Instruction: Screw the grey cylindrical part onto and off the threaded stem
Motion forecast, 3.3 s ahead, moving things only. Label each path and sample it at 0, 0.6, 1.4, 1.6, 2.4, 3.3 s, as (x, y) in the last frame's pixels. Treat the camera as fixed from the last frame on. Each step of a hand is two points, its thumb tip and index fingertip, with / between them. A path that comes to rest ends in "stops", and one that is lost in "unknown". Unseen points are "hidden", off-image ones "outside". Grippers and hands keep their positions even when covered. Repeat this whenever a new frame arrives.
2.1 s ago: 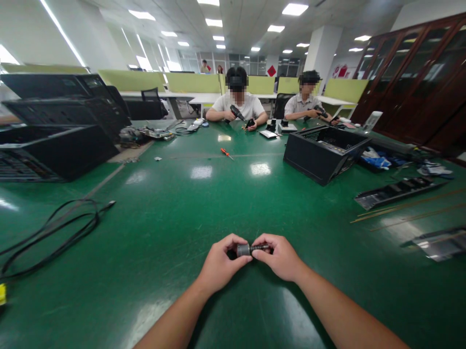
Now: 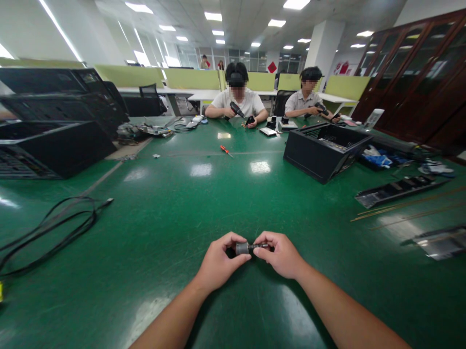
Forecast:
left hand: (249, 255)/(246, 246) (248, 254)/(245, 244) (247, 253)/(244, 242) (248, 253)/(244, 242) (246, 249)/(242, 239) (246, 247)/(241, 237)
right hand: (255, 251)/(255, 249) (256, 249)/(257, 249) (258, 247)/(259, 247) (259, 246)/(260, 246) (261, 242)/(262, 243) (263, 241)/(264, 242)

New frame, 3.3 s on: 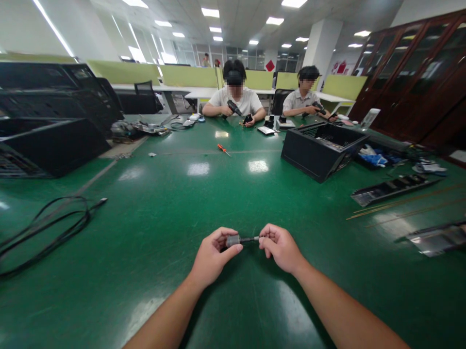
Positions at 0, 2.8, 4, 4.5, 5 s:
right hand: (260, 240)/(261, 241) (249, 274)/(237, 269) (248, 275)/(237, 269) (248, 277)/(237, 270) (249, 274)/(236, 252)

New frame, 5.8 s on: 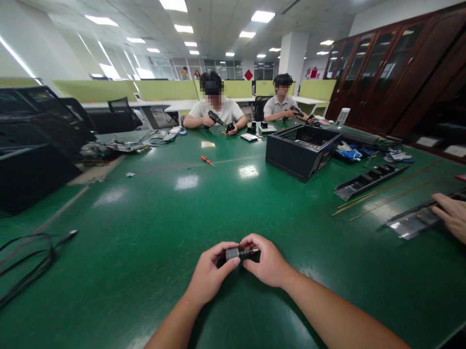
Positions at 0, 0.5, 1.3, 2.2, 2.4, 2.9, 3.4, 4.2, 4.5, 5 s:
right hand: (247, 263)/(240, 248) (245, 259)/(240, 249) (242, 256)/(242, 258) (243, 255)/(244, 258) (243, 255)/(244, 258) (244, 255)/(245, 258) (245, 254)/(246, 257) stops

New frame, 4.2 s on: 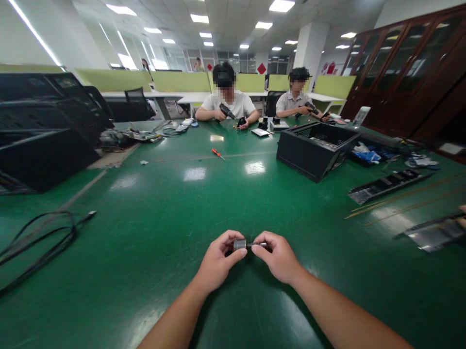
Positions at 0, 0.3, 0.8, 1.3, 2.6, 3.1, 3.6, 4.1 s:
left hand: (247, 250)/(244, 241) (247, 251)/(244, 241) (246, 249)/(242, 240) (245, 247)/(241, 239) (243, 244)/(241, 238) stops
right hand: (254, 247)/(254, 250) (254, 247)/(254, 250) (254, 245)/(255, 248) (255, 243)/(256, 249) (258, 238)/(259, 250) (259, 235)/(260, 252) stops

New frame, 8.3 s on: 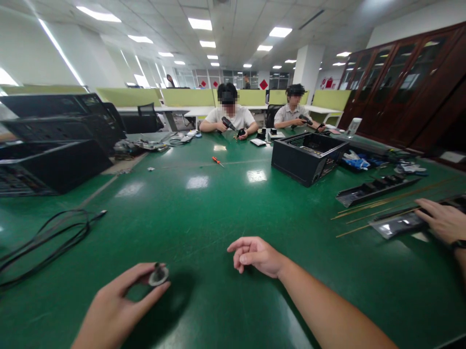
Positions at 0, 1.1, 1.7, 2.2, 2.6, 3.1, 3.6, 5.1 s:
grey and black cylindrical part with threaded stem: (158, 275) (229, 249) stops
left hand: (169, 284)/(162, 269) (233, 255)/(236, 243) stops
right hand: (238, 263)/(229, 252) (240, 256)/(236, 244) (238, 257)/(236, 251) (236, 252)/(237, 253) stops

